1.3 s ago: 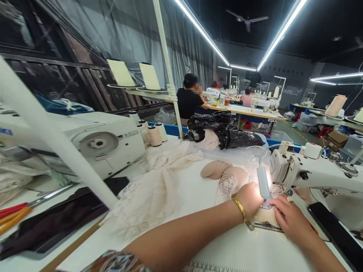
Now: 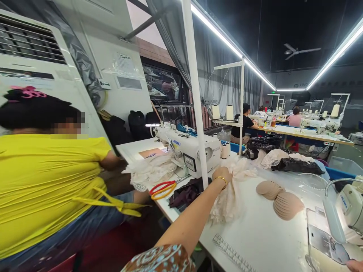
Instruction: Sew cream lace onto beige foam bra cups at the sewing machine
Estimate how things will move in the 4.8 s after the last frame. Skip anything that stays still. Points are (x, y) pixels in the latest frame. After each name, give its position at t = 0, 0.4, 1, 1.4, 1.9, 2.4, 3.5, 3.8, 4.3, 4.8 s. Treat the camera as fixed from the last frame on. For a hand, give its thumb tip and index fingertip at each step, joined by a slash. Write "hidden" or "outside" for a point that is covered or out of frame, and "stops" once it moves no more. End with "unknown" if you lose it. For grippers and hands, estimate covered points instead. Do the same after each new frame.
orange thread snips: hidden hidden hidden (310, 263) outside outside stops
cream lace piece: (225, 198) (225, 186) (257, 214) (301, 251) (310, 250) (326, 264) (305, 259) (305, 261) outside (294, 217)
beige foam bra cup: hidden hidden hidden (294, 199) (294, 199) (294, 199) (283, 202) (303, 246) outside (304, 239)
left hand: (232, 173)/(228, 171) (230, 150)/(229, 151) (294, 251)/(299, 226) outside/(310, 233) (299, 230)/(311, 225) (331, 244)/(312, 237) (284, 191)/(283, 194) (309, 227)/(308, 229) outside (299, 248)/(296, 247)

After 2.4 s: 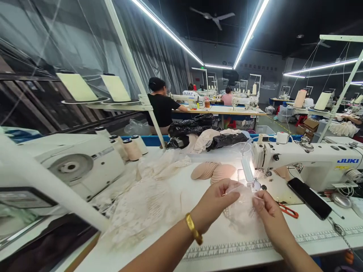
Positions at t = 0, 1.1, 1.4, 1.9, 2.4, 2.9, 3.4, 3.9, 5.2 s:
cream lace piece: (243, 208) (234, 212) (233, 214) (236, 245) (225, 187) (225, 184) (224, 187) (224, 187) (228, 182)
beige foam bra cup: (225, 172) (214, 180) (231, 205) (231, 239) (234, 199) (244, 195) (246, 196) (247, 196) (245, 187)
left hand: (243, 193)/(233, 196) (213, 171)/(214, 174) (234, 188)/(234, 190) (241, 236)/(240, 218) (231, 207)/(228, 209) (242, 199)/(239, 206) (244, 200)/(243, 207) (246, 198)/(245, 205) (250, 189)/(249, 192)
right hand: (253, 198)/(250, 205) (249, 189)/(245, 198) (244, 195)/(244, 200) (251, 213)/(250, 214) (249, 199)/(242, 204) (260, 199)/(250, 202) (261, 201)/(250, 203) (263, 199)/(258, 206) (264, 195)/(256, 197)

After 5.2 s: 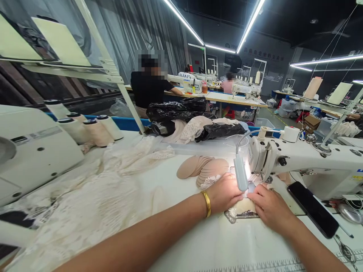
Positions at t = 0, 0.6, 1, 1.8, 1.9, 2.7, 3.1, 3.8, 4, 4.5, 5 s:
cream lace piece: (218, 184) (229, 193) (216, 211) (214, 239) (211, 248) (231, 250) (233, 242) (237, 241) (239, 238) (243, 237) (246, 232)
beige foam bra cup: (238, 190) (239, 201) (224, 213) (227, 242) (224, 254) (238, 250) (241, 244) (244, 212) (244, 211) (245, 210) (243, 204)
left hand: (245, 195)/(243, 198) (231, 200)/(237, 204) (184, 235)/(188, 234) (208, 224)/(213, 215) (211, 229)/(213, 215) (227, 218)/(237, 223) (239, 225)/(244, 223) (232, 229)/(235, 236) (232, 225)/(236, 233) (236, 223)/(237, 229) unknown
right hand: (261, 202)/(251, 203) (249, 201)/(248, 195) (240, 211)/(244, 193) (242, 266)/(252, 223) (242, 270)/(252, 221) (251, 256)/(262, 214) (251, 257)/(263, 210) unknown

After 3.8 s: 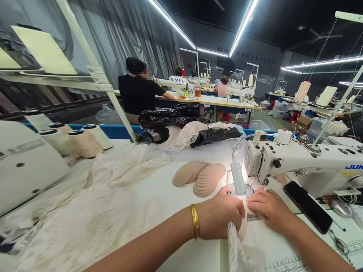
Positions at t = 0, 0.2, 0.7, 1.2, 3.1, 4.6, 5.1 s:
cream lace piece: (237, 246) (239, 241) (242, 240) (245, 236) (247, 204) stops
beige foam bra cup: (243, 215) (243, 215) (243, 214) (241, 208) (241, 197) stops
left hand: (231, 234)/(235, 241) (231, 230)/(235, 238) (235, 227)/(236, 233) unknown

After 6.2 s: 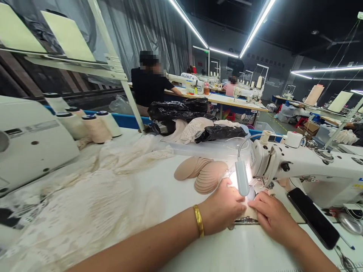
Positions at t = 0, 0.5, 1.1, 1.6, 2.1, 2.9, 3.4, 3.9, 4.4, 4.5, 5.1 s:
cream lace piece: (235, 185) (233, 178) stops
beige foam bra cup: (234, 184) (233, 176) stops
cream lace piece: hidden hidden (148, 216) (129, 220) outside (209, 263) (199, 246) (200, 263) outside (201, 267) (221, 205)
beige foam bra cup: hidden hidden (212, 179) (212, 179) (212, 179) (212, 179) (218, 176) (210, 217) outside (201, 263) (227, 223)
left hand: (235, 210)/(232, 215) (238, 197)/(236, 202) (241, 252)/(232, 261) (144, 239)/(152, 249) (188, 253)/(202, 249) (211, 229)/(200, 238) (221, 170)/(220, 166) (204, 205)/(199, 209) outside/(228, 239) (212, 246)/(213, 237) (222, 213)/(224, 220)
right hand: (262, 211)/(248, 210) (260, 206)/(250, 203) (274, 207)/(265, 202) (241, 251)/(231, 249) (211, 257)/(209, 251) (232, 230)/(234, 240) (227, 218)/(229, 228) (245, 208)/(231, 220) (224, 252)/(219, 257) (236, 242)/(227, 245) (252, 212)/(237, 218)

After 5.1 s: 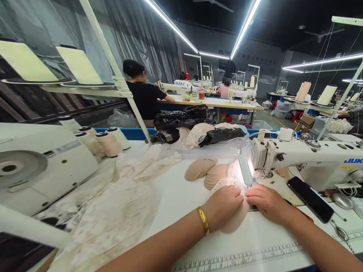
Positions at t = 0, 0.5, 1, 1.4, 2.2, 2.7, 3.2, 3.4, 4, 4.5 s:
cream lace piece: (230, 198) (228, 196) (232, 200) (232, 199) (241, 197) (242, 192) (240, 186) (243, 187) (225, 227) (231, 230)
beige foam bra cup: (236, 212) (242, 201) (245, 202) (246, 201) (246, 193) (244, 189) (242, 185) (244, 187) (230, 236) (237, 234)
left hand: (231, 204)/(233, 209) (239, 202)/(237, 212) (242, 205)/(237, 213) (244, 215)/(242, 212) (248, 201)/(245, 197) (247, 193)/(248, 193) (243, 184)/(244, 188) (241, 186)/(244, 192) (235, 242)/(240, 220) (223, 225)/(231, 212)
right hand: (256, 200)/(244, 206) (259, 204)/(247, 208) (259, 207)/(250, 214) (261, 211)/(252, 219) (259, 198)/(251, 200) (260, 197)/(252, 199) (260, 196)/(251, 196) (255, 195)/(251, 192) (243, 251)/(238, 225) (248, 246)/(256, 209)

